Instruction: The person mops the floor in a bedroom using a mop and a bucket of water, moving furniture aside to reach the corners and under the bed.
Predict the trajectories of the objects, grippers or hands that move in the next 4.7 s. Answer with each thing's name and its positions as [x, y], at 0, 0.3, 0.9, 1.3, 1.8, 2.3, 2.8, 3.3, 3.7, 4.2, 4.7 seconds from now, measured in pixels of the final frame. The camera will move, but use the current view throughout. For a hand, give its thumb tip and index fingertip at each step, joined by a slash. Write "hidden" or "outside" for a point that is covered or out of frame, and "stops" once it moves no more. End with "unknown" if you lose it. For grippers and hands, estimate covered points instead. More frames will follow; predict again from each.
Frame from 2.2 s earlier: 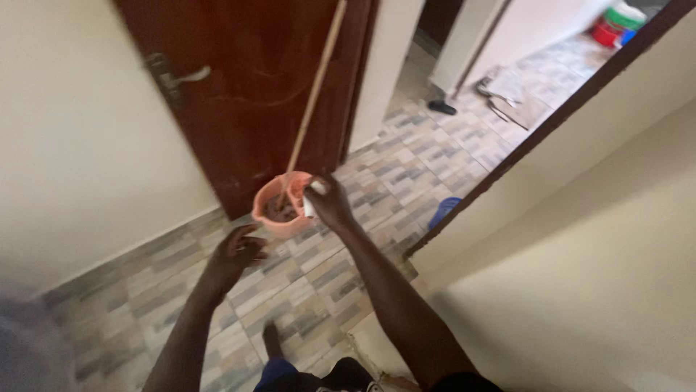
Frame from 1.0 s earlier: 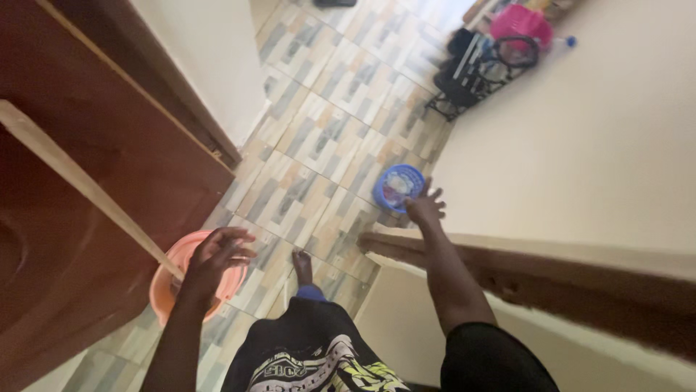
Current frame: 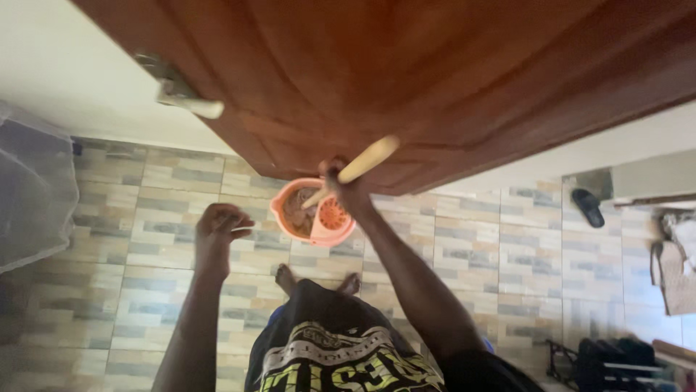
wooden-handled string mop: [341, 180] [295, 179] [306, 171] [285, 146] [255, 165] [271, 168] [282, 165] [269, 167] [279, 176] [265, 202] [221, 188]
left hand: [237, 214]/[235, 211] [218, 167]/[251, 152] [243, 160]/[248, 135] [260, 171]/[255, 152] [213, 192]/[215, 159] [216, 172]/[203, 143] [233, 168]/[226, 144] [217, 178]/[210, 148] [231, 198]/[233, 168] [226, 204]/[233, 179] [232, 192]/[212, 186]
right hand: [328, 168]/[329, 171] [249, 189]/[248, 179] [266, 196]/[254, 177] [239, 187]/[222, 163] [258, 162]/[235, 144] [273, 157]/[252, 137] [282, 152]/[267, 129] [276, 155]/[263, 134] [264, 155]/[251, 134] [236, 206]/[236, 173] [243, 191]/[217, 175]

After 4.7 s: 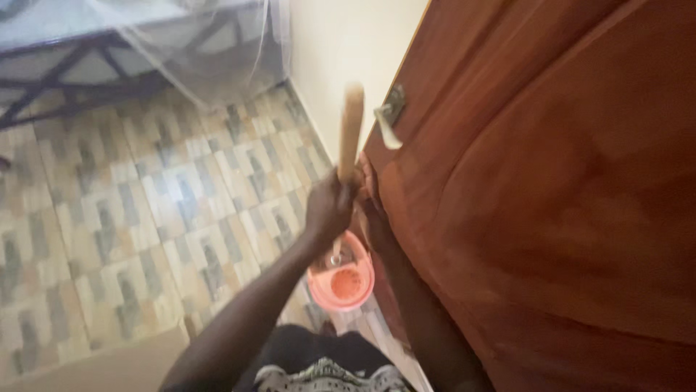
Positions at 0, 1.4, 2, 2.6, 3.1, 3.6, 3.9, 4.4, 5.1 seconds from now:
wooden-handled string mop: [346, 174] [456, 246] [453, 283] [459, 294] [467, 312] [480, 316] [482, 319] [470, 308] [467, 296]
left hand: [359, 179]/[353, 165] [340, 237]/[337, 227] [455, 296]/[443, 282] [444, 304]/[430, 298] [429, 326]/[425, 319] [428, 299]/[421, 303] [423, 315]/[426, 305] [419, 301]/[411, 297] [409, 290]/[406, 288]
right hand: [365, 184]/[359, 165] [541, 196]/[530, 231] [515, 287]/[502, 296] [498, 290]/[487, 284] [579, 354]/[544, 365] [550, 321]/[555, 308] [565, 302]/[565, 298] [539, 291]/[541, 284] [560, 319]/[517, 300]

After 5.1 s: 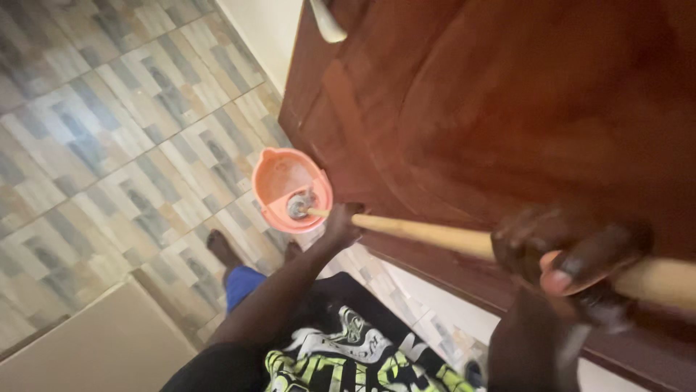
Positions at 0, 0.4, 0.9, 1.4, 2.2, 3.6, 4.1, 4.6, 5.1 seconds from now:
wooden-handled string mop: [440, 235] [443, 242] [408, 211] outside hidden hidden hidden hidden hidden
left hand: [371, 217]/[367, 216] [372, 224]/[369, 220] [344, 215]/[346, 200] outside unknown
right hand: [599, 322]/[541, 302] [592, 254]/[579, 244] [449, 184]/[434, 182] outside/[103, 30] unknown

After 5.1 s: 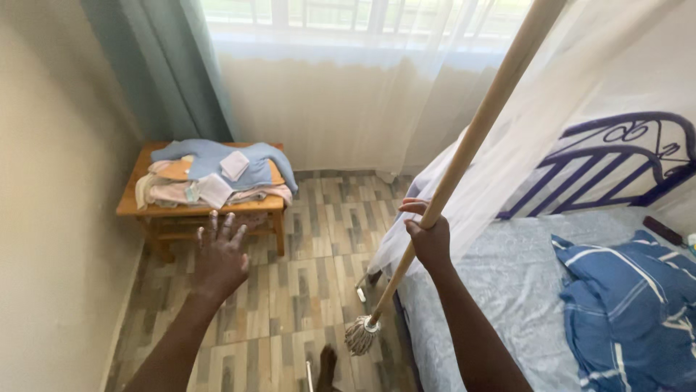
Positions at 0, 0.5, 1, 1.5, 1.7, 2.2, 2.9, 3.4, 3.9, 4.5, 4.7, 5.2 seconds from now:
wooden-handled string mop: [448, 185] [418, 91] [453, 73] [568, 70] [585, 94] [528, 111] [565, 130] [598, 129] [587, 125] [568, 111] [566, 108] [553, 102]
left hand: [243, 257]/[241, 225] [290, 141]/[291, 120] [346, 89]/[352, 76] [405, 80]/[413, 73] [438, 82]/[447, 76] [516, 92]/[533, 91] [558, 98]/[549, 101] [601, 94]/[597, 92] [599, 106]/[598, 104] [590, 98]/[588, 95] [592, 93]/[589, 91] [556, 73]/[556, 74]
right hand: [409, 224]/[402, 211] [393, 112]/[386, 107] [436, 80]/[433, 74] [551, 73]/[549, 68] [574, 91]/[572, 88] [519, 113]/[522, 114] [534, 150]/[537, 150] [568, 152]/[572, 152] [559, 146]/[565, 145] [538, 131]/[543, 131] [535, 126]/[539, 127] [526, 119]/[527, 120]

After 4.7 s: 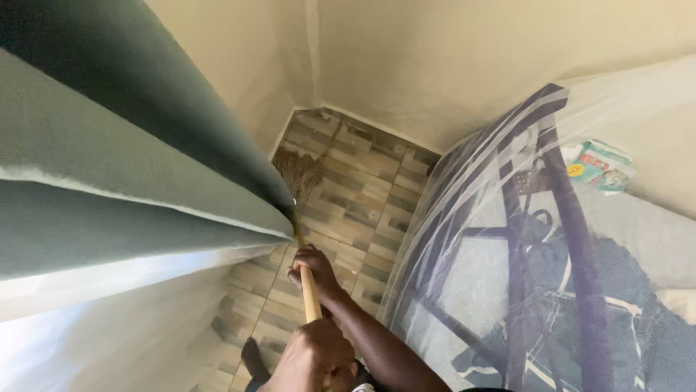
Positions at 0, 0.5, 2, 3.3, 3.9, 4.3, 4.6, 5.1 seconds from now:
wooden-handled string mop: [302, 250] [263, 209] [225, 352] outside outside outside outside outside
left hand: [344, 368]/[332, 367] [208, 290]/[212, 294] outside outside outside outside outside outside
right hand: [288, 273]/[296, 271] [255, 223]/[257, 218] [238, 322]/[248, 323] [290, 384]/[294, 384] outside outside outside outside

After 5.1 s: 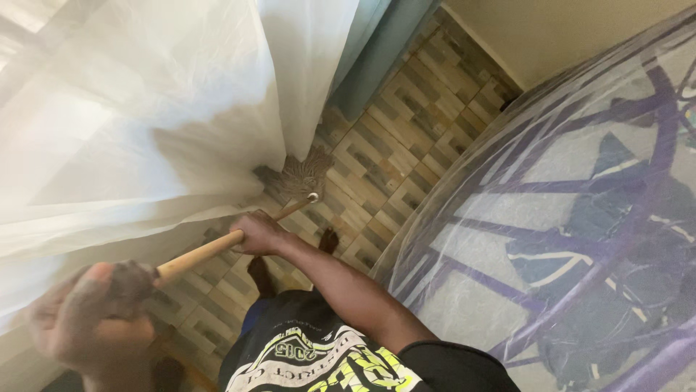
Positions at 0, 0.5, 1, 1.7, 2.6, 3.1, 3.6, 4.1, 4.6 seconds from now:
wooden-handled string mop: [239, 235] [326, 202] [379, 217] [240, 268] outside outside [193, 387] [268, 362] outside
left hand: [111, 269]/[139, 296] [218, 253]/[231, 267] [323, 231]/[316, 251] [178, 389]/outside outside outside outside outside outside
right hand: [235, 243]/[241, 239] [311, 215]/[310, 213] [366, 222]/[371, 220] [238, 255]/[249, 257] outside/[154, 385] outside [215, 368]/[214, 366] [284, 334]/[289, 334] [216, 377]/[226, 378]

